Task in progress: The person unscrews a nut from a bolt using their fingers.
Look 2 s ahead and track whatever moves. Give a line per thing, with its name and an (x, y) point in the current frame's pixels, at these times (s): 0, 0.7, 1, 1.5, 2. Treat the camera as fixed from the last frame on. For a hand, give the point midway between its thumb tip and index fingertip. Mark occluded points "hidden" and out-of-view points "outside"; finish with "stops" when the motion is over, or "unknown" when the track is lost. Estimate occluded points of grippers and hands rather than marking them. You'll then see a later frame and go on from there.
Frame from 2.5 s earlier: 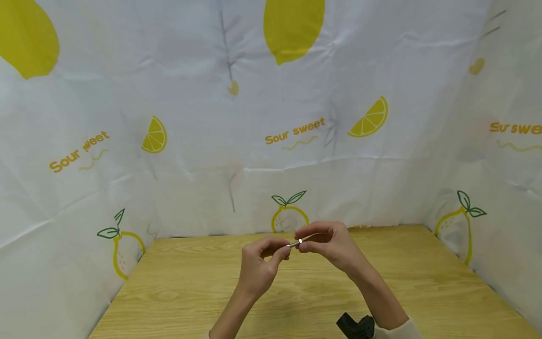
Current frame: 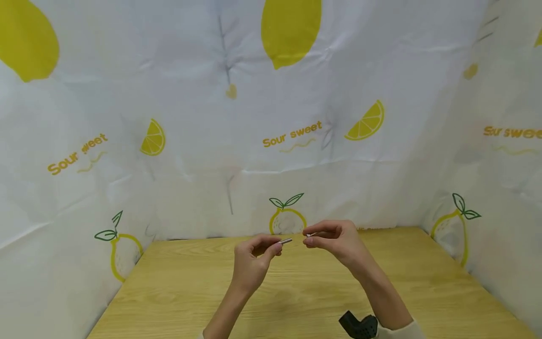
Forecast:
small silver bolt: (284, 242) (271, 277) stops
left hand: (290, 245) (276, 280) (277, 284) stops
right hand: (311, 237) (318, 236) (318, 236) (316, 248) (319, 281)

